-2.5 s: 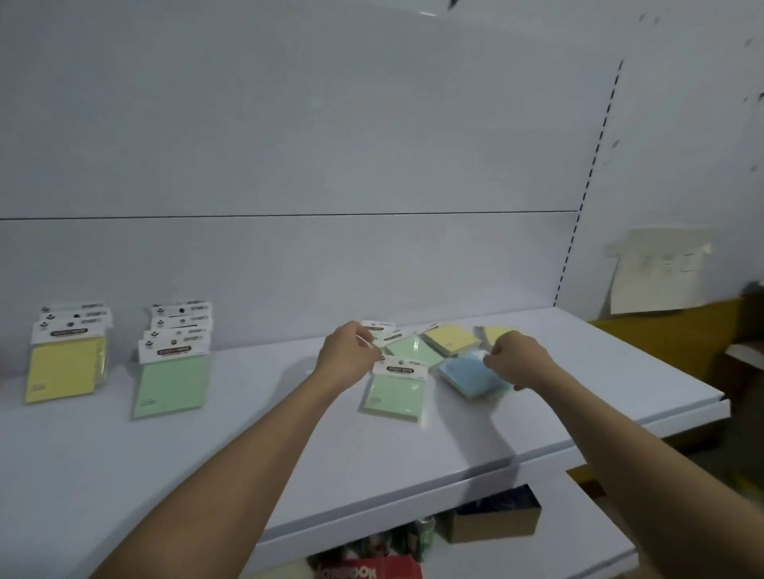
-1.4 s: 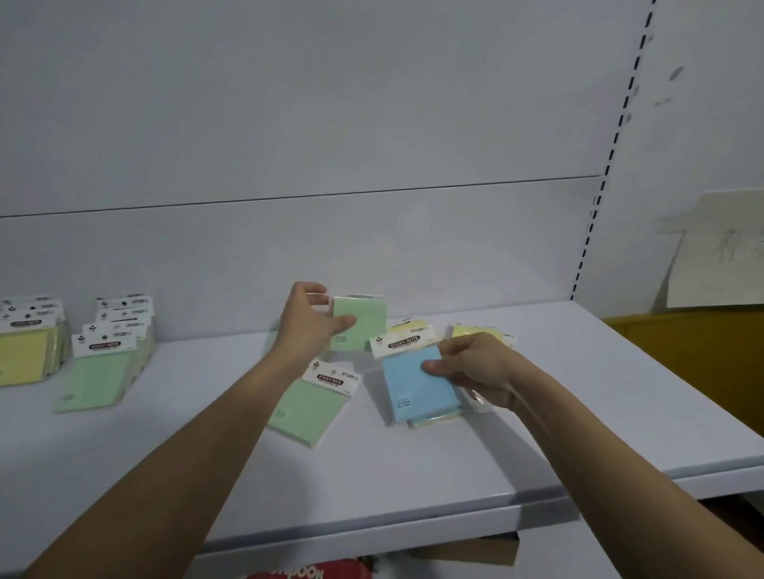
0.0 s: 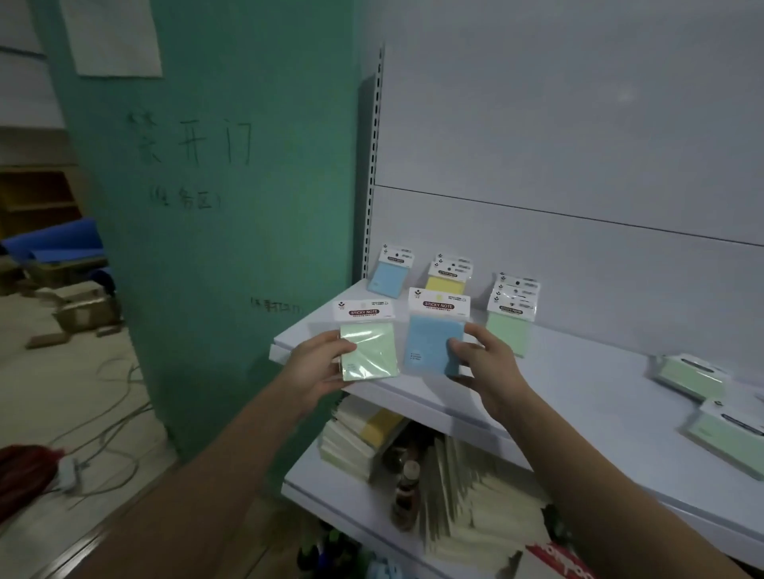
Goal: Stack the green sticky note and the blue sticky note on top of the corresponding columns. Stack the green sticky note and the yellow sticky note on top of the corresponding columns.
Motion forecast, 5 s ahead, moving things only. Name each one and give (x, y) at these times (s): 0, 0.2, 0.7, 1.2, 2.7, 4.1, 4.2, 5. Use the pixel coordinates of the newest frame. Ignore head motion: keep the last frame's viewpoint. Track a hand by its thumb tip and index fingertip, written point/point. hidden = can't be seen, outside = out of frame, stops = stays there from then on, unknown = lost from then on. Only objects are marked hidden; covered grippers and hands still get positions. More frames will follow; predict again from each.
green sticky note pack: (368, 343) (408, 327) (495, 322) (504, 332) stops
blue sticky note pack: (434, 334) (475, 311) (572, 324) (568, 329) (384, 278) stops
left hand: (354, 348)/(356, 335) (398, 333)/(400, 322) (482, 325)/(485, 313) (490, 333)/(493, 324) (362, 317)/(366, 315) (724, 489)/(705, 455) (735, 486)/(715, 457) (709, 382)/(662, 368)
right hand: (452, 341)/(451, 327) (491, 319)/(486, 310) (583, 337)/(581, 330) (582, 339)/(579, 331) (393, 283)/(399, 286) outside outside outside

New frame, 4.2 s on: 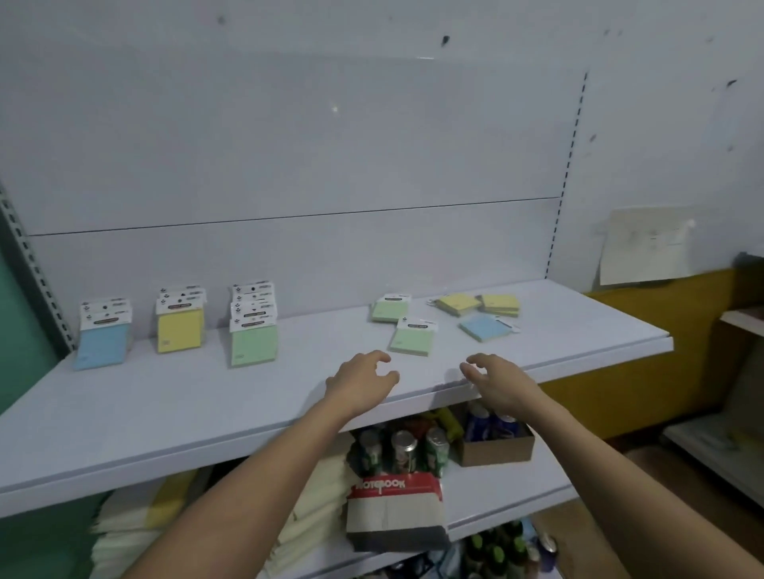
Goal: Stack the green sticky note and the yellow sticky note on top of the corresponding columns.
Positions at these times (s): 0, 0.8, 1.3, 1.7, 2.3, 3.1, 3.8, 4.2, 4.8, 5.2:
green sticky note pack: (389, 308) (392, 307) (398, 294) (376, 292) (282, 393) (249, 349) stops
yellow sticky note pack: (457, 302) (449, 303) (446, 295) (414, 280) (316, 345) (303, 314) (284, 293) (170, 326) (186, 333) (173, 333)
left hand: (396, 371)/(390, 358) (396, 307)/(373, 310) (400, 295)/(390, 288) (377, 308)/(364, 303) (276, 423)/(267, 412) (239, 360)/(230, 354) (214, 355)/(203, 349) (124, 394)/(127, 376) stops
right hand: (463, 364)/(466, 359) (457, 296)/(467, 298) (456, 284)/(460, 281) (440, 278)/(433, 271) (342, 344)/(338, 335) (312, 318)/(314, 311) (285, 301)/(290, 294) (168, 331)/(177, 324) (183, 340)/(196, 335) (166, 342)/(195, 331)

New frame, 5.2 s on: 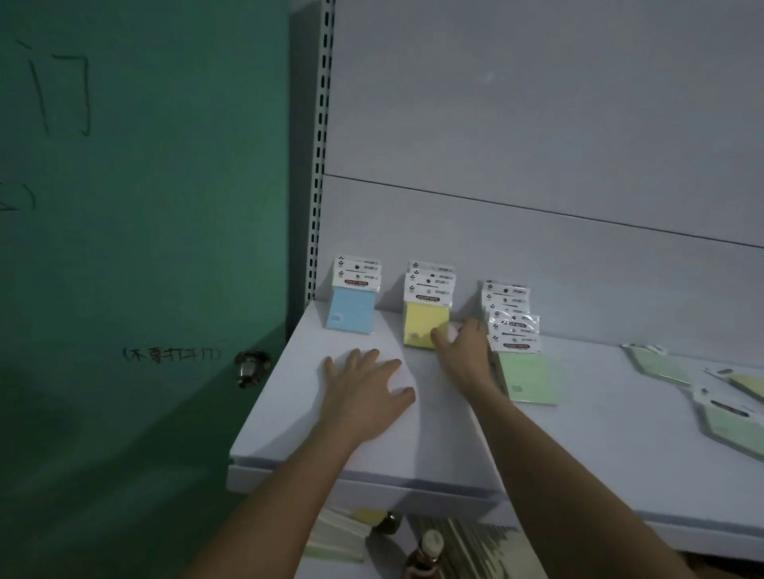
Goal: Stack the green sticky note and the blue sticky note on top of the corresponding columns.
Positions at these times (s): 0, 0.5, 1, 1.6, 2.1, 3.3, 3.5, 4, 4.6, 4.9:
green sticky note pack: (733, 424) (733, 424) (733, 424) (744, 422) outside (661, 525) (607, 456) (550, 388) (530, 378) (531, 376)
blue sticky note pack: outside outside outside outside outside (718, 492) (698, 460) (596, 372) (578, 356) (580, 357)
left hand: (410, 384)/(397, 355) (604, 417)/(564, 403) outside (755, 427)/(693, 406) outside/(746, 402) (666, 567)/(639, 532) (612, 493)/(581, 464) (540, 399)/(535, 381) (552, 392)/(499, 352) (567, 409)/(505, 353)
right hand: (435, 330)/(456, 325) (705, 430)/(681, 404) outside outside outside outside/(747, 477) (740, 467)/(725, 445) (621, 377)/(618, 362) (600, 364)/(595, 348) (601, 364)/(597, 347)

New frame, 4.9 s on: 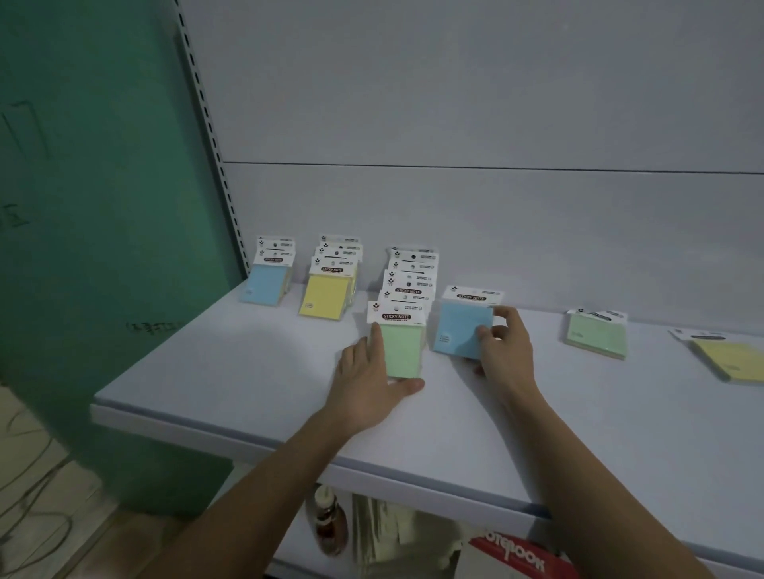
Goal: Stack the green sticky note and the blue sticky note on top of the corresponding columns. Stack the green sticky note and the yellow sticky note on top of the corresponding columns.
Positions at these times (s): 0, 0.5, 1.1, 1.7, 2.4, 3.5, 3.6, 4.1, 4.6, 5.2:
green sticky note pack: (399, 343) (402, 323) (394, 328) stops
blue sticky note pack: (464, 324) (478, 315) (343, 263) (264, 291) stops
yellow sticky note pack: (731, 358) (731, 358) (731, 358) (731, 358) (731, 358) (731, 358) (731, 358) (704, 343) (666, 352) (646, 352)
left hand: (420, 376)/(370, 320) (427, 364)/(380, 293) (256, 352)/(245, 329) (230, 345)/(233, 321) (231, 345)/(231, 321) (628, 429)/(618, 412) (623, 390)/(606, 372) (609, 335)/(576, 320) (603, 337)/(586, 305) (604, 356)/(581, 330)
right hand: (484, 330)/(484, 312) (497, 326)/(499, 308) (355, 277)/(361, 261) (265, 293)/(278, 284) (262, 305)/(268, 297) outside outside (737, 366)/(732, 341) (662, 361)/(696, 305) (684, 353)/(667, 330)

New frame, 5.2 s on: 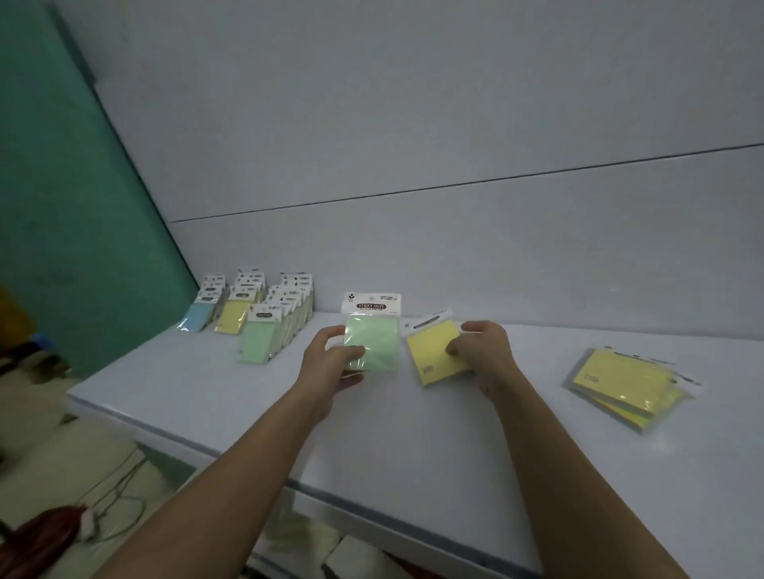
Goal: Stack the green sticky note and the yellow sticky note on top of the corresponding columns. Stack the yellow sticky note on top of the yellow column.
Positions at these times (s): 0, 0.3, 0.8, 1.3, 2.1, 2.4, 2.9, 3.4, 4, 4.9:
green sticky note pack: (371, 334) (255, 361) (33, 421) (168, 373) (256, 344) stops
yellow sticky note pack: (436, 349) (374, 327) (173, 359) (265, 343) (307, 325) (306, 323) (208, 296) (238, 319) (210, 318) (218, 318)
left hand: (362, 353)/(353, 332) (244, 378)/(240, 365) (31, 443)/(17, 427) (153, 398)/(154, 376) (239, 352)/(236, 339) (229, 342)/(230, 331) (163, 355)/(180, 342) (164, 356)/(183, 339) (159, 356)/(180, 340) (301, 428)/(334, 404)
right hand: (454, 348)/(455, 328) (392, 339)/(385, 320) (193, 367)/(187, 347) (278, 358)/(282, 337) (315, 341)/(317, 321) (314, 338)/(311, 320) (210, 307)/(214, 296) (236, 324)/(250, 313) (206, 325)/(217, 311) (436, 506)/(464, 521)

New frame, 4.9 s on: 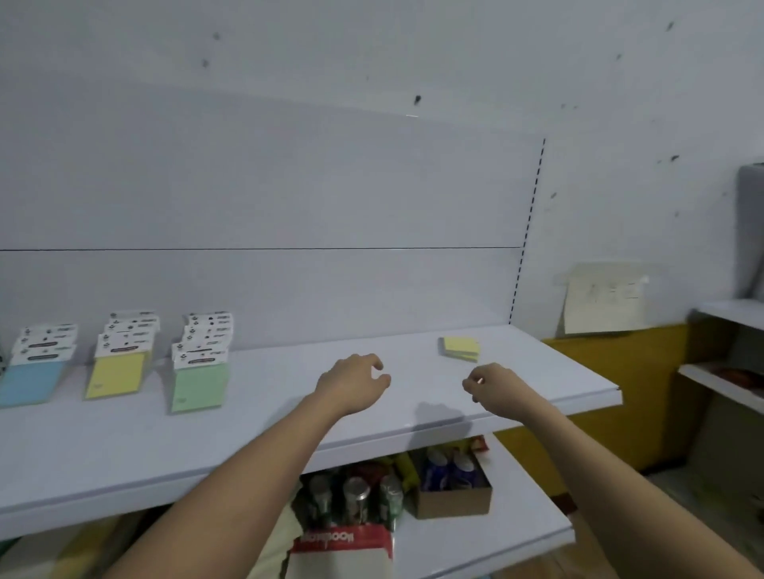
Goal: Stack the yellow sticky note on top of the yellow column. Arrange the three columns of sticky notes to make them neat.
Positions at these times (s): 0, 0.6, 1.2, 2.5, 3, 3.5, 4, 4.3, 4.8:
blue sticky note pack: (31, 378) (31, 378) (31, 378) (31, 378) (31, 378) (31, 378) (31, 378) (18, 380) (55, 360)
yellow sticky note pack: (461, 345) (460, 340) (429, 322) (208, 392) outside (53, 396) (102, 382) (111, 384) (111, 384)
yellow sticky note pack: (463, 356) (463, 356) (450, 349) (281, 343) (138, 396) (119, 373) hidden hidden hidden
left hand: (388, 373)/(381, 366) (451, 340)/(434, 342) (424, 335)/(418, 325) (194, 414)/(175, 387) outside (40, 414)/(31, 396) (93, 389)/(73, 375) (17, 397)/outside (24, 379)/(36, 348)
right hand: (464, 379)/(467, 389) (496, 356)/(500, 366) (446, 343)/(464, 340) (297, 343)/(292, 336) (156, 397)/(148, 391) (120, 376)/(135, 371) (97, 316)/(95, 319) (15, 370)/(29, 360) (41, 371)/(62, 347)

